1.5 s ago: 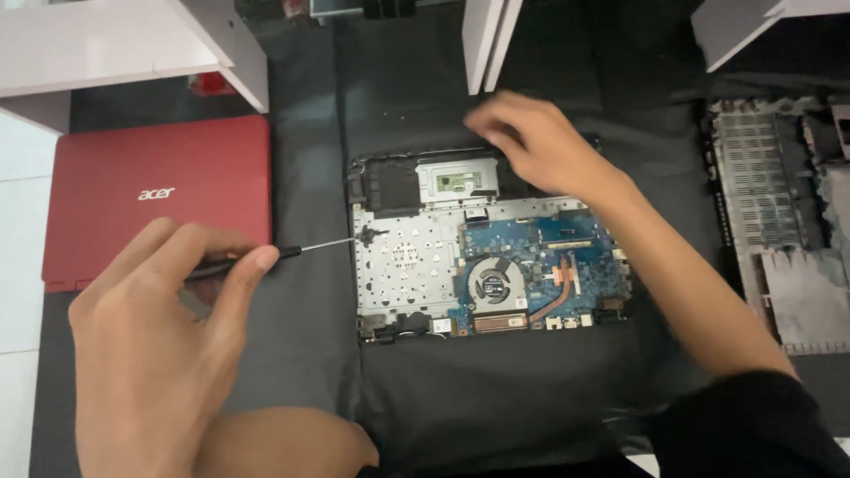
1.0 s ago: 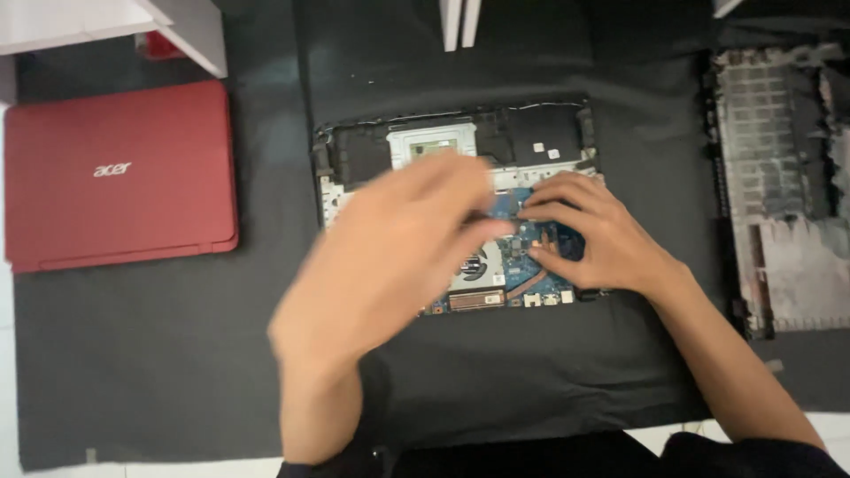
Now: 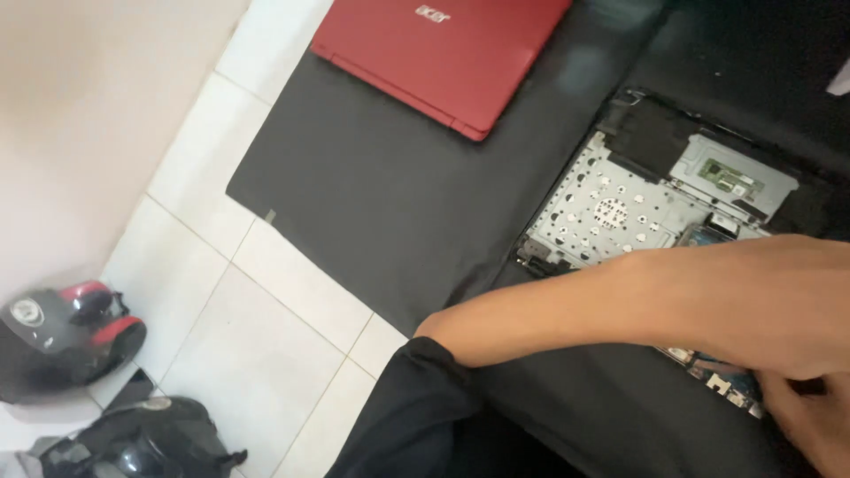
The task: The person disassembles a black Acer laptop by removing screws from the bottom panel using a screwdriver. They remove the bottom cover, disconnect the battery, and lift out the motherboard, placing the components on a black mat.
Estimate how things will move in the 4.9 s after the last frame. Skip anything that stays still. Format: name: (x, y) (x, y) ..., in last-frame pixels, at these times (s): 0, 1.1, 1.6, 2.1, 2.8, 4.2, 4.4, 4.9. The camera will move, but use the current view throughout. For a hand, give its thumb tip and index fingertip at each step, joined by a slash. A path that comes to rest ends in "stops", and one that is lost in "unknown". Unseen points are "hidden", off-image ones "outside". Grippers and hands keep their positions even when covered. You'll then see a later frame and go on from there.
blue-handled screwdriver: hidden (495, 228) (491, 223) (492, 224) (457, 232) (508, 301) (560, 272) (712, 218)
black laptop with exposed motherboard: (691, 239) (664, 250) (668, 250) (663, 255) (657, 286) (653, 361) (650, 370) (682, 354)
left hand: (841, 340)/(822, 327) (494, 239)/(480, 241) (495, 235)/(489, 230) (495, 233)/(486, 232) (470, 234)/(465, 236) (548, 313)/(560, 277) (588, 293)/(604, 263) (712, 246)/(719, 240)
right hand: (743, 349)/(743, 336) (808, 318)/outside (811, 339)/(813, 351) (845, 336)/(847, 335) (819, 361)/(805, 354) outside/(721, 460) outside/(674, 440) (581, 437)/(580, 394)

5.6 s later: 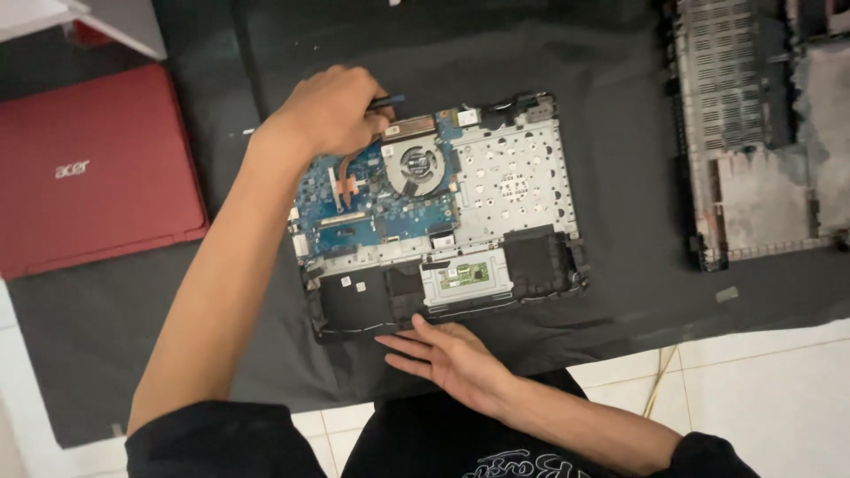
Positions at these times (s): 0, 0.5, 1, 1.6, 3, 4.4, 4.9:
blue-handled screwdriver: (380, 104) (314, 58) (180, 124) (273, 141) (256, 114) (266, 129) (296, 139)
left hand: (379, 124)/(381, 115) (340, 87)/(311, 81) (228, 123)/(239, 119) (313, 142)/(302, 147) (286, 117)/(273, 123) (299, 133)/(285, 130) (326, 145)/(309, 146)
right hand: (420, 316)/(405, 336) (423, 326)/(401, 341) (418, 328)/(381, 340) (425, 202)/(385, 133) (406, 207)/(402, 137) (413, 214)/(396, 119) (410, 208)/(392, 118)

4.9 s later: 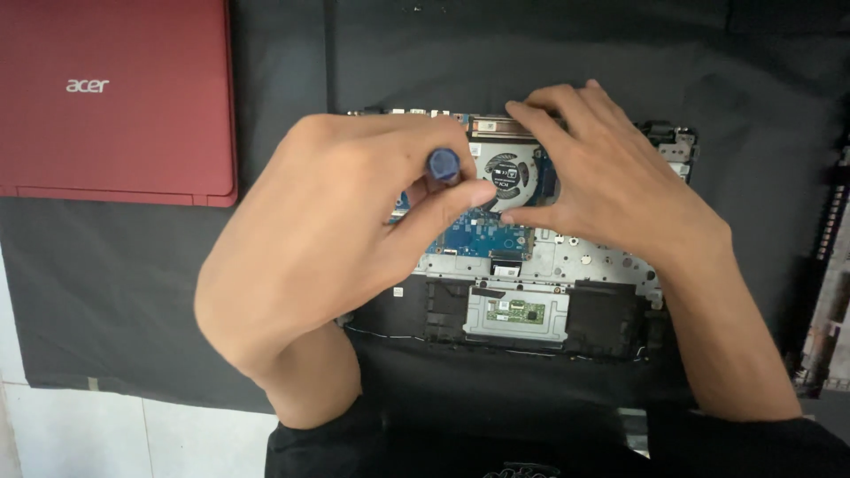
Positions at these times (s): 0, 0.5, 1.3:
blue-handled screwdriver: (442, 166) (399, 157) (411, 114)
left hand: (488, 188)/(456, 178) (461, 173)/(437, 162) (457, 147)/(411, 150)
right hand: (506, 226)/(517, 109) (514, 232)/(517, 108) (557, 194)/(556, 167)

